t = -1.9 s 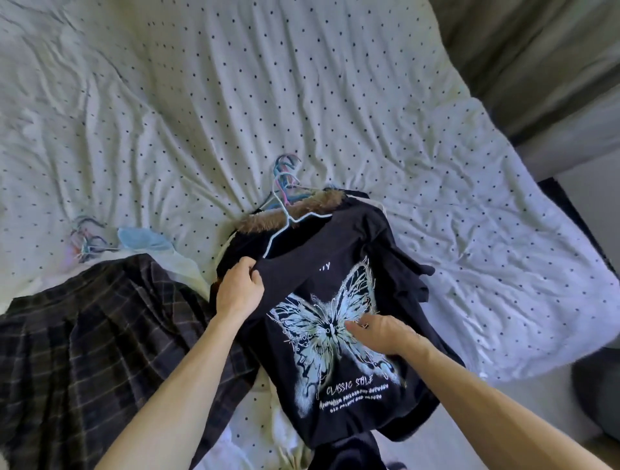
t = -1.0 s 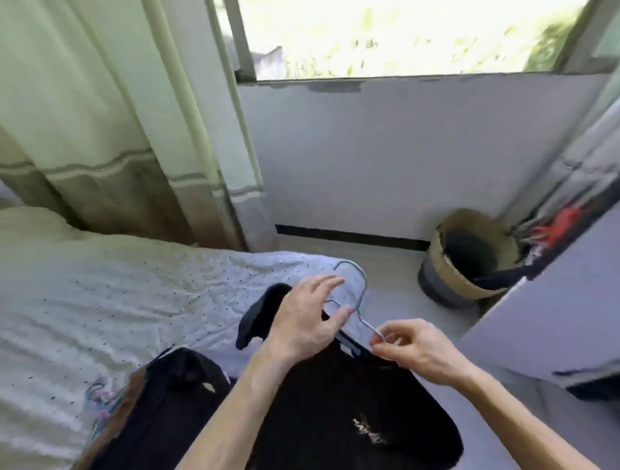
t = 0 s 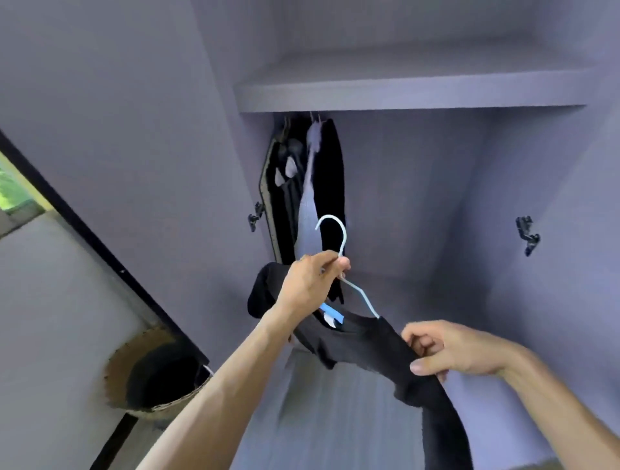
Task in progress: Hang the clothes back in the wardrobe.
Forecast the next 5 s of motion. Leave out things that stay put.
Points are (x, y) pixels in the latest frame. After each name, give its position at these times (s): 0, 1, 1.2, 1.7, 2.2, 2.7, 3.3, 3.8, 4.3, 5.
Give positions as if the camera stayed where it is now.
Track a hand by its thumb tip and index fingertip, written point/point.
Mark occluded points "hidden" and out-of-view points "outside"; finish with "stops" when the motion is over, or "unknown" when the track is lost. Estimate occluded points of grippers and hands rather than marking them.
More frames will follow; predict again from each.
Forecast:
black butterfly T-shirt on hanger: (363, 344) (372, 216) (362, 201) (340, 196) (331, 177) (323, 195) stops
left hand: (344, 257)/(342, 275) (222, 178)/(210, 146) (211, 198)/(201, 162) (214, 184)/(204, 154) (218, 214)/(208, 179) outside outside outside unknown
right hand: (412, 370)/(405, 360) (366, 172)/(370, 165) (353, 155)/(357, 152) (332, 176)/(334, 170) (308, 187)/(315, 177) (258, 391)/(238, 383) outside outside outside outside

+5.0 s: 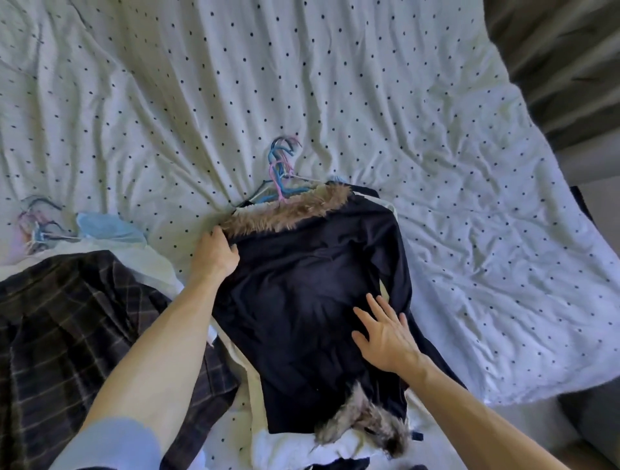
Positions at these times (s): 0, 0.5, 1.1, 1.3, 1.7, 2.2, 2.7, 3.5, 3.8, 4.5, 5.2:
black fur-collared top on hanger: (310, 305) (334, 360) outside outside outside outside hidden hidden hidden hidden hidden
left hand: (232, 242)/(217, 233) (317, 363)/(320, 353) unknown
right hand: (354, 330)/(357, 304) (334, 322)/(339, 331) outside unknown

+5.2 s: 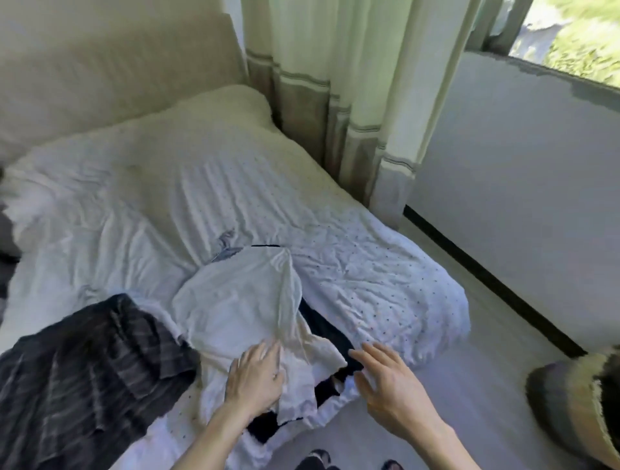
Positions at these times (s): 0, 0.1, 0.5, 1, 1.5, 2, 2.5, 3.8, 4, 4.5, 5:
white long-sleeved top on hanger: (252, 315) (252, 315) (252, 315) (252, 315) (252, 315) (251, 323) (251, 330) outside outside outside hidden
left hand: (280, 367)/(276, 340) (269, 373)/(262, 346) (241, 393)/(230, 368) (237, 356)/(231, 344) (200, 287)/(190, 276) (191, 285)/(191, 282) (244, 308)/(246, 310) unknown
right hand: (355, 369)/(347, 343) (341, 366)/(330, 342) (322, 356)/(308, 341) (283, 326)/(280, 320) (263, 307)/(261, 293) (251, 294)/(260, 293) (248, 287)/(257, 292) unknown

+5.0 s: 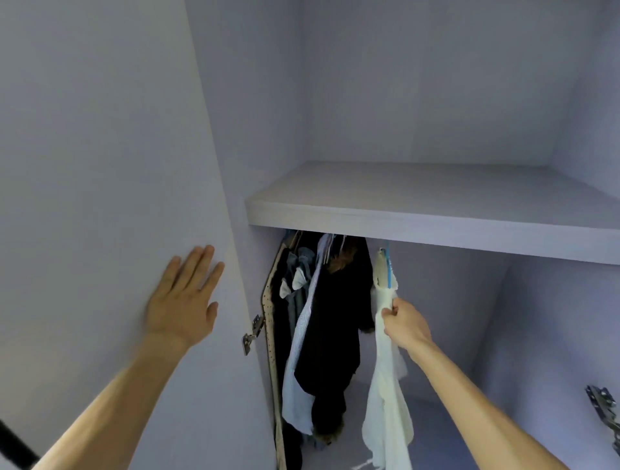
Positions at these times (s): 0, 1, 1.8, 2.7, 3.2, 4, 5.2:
white long-sleeved top on hanger: (387, 373) (354, 331) hidden hidden hidden hidden hidden
right hand: (388, 310)/(390, 317) (345, 284)/(353, 285) outside unknown

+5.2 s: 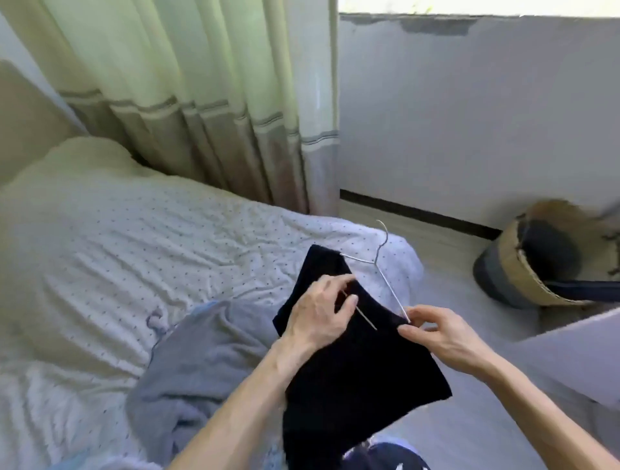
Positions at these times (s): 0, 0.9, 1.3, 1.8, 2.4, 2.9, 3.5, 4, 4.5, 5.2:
plain black long-sleeved top on hanger: (354, 363) outside outside outside hidden hidden hidden hidden hidden hidden
left hand: (356, 296)/(353, 277) outside outside outside outside outside outside outside (379, 367)/(367, 339) outside/(275, 468)
right hand: (399, 329)/(404, 333) outside outside outside unknown

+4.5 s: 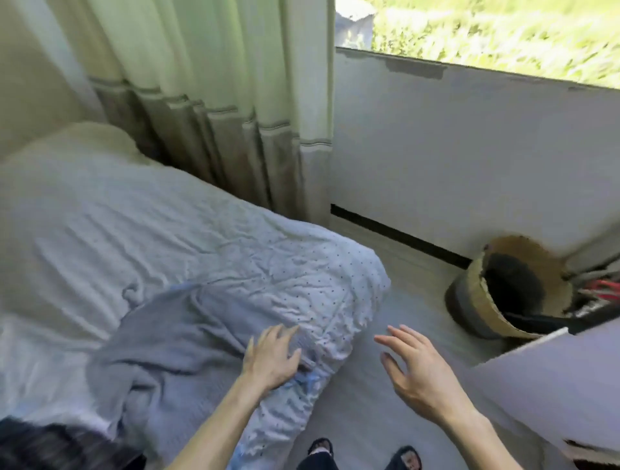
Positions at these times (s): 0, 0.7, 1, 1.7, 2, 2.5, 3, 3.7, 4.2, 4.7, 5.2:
grey knit cardigan on hanger: (184, 363) (184, 363) (184, 363) (184, 363) (184, 363) (184, 368) (186, 370) (211, 362) (263, 381) (364, 398) (596, 382)
left hand: (299, 347)/(295, 325) (208, 451)/(189, 432) (196, 456)/(180, 440) (129, 371)/(124, 366) (115, 343)/(105, 338) (103, 345)/(101, 349) (157, 352)/(158, 354) (211, 338)/(213, 327) (301, 358)/(302, 357) (485, 307)/(483, 314) outside
right hand: (381, 354)/(373, 335) (280, 376)/(264, 365) (259, 380)/(246, 370) (200, 340)/(201, 341) (200, 336)/(193, 328) (193, 334)/(196, 328) (152, 336)/(160, 343) (214, 336)/(214, 330) (298, 342)/(304, 344) (432, 339)/(422, 331) outside

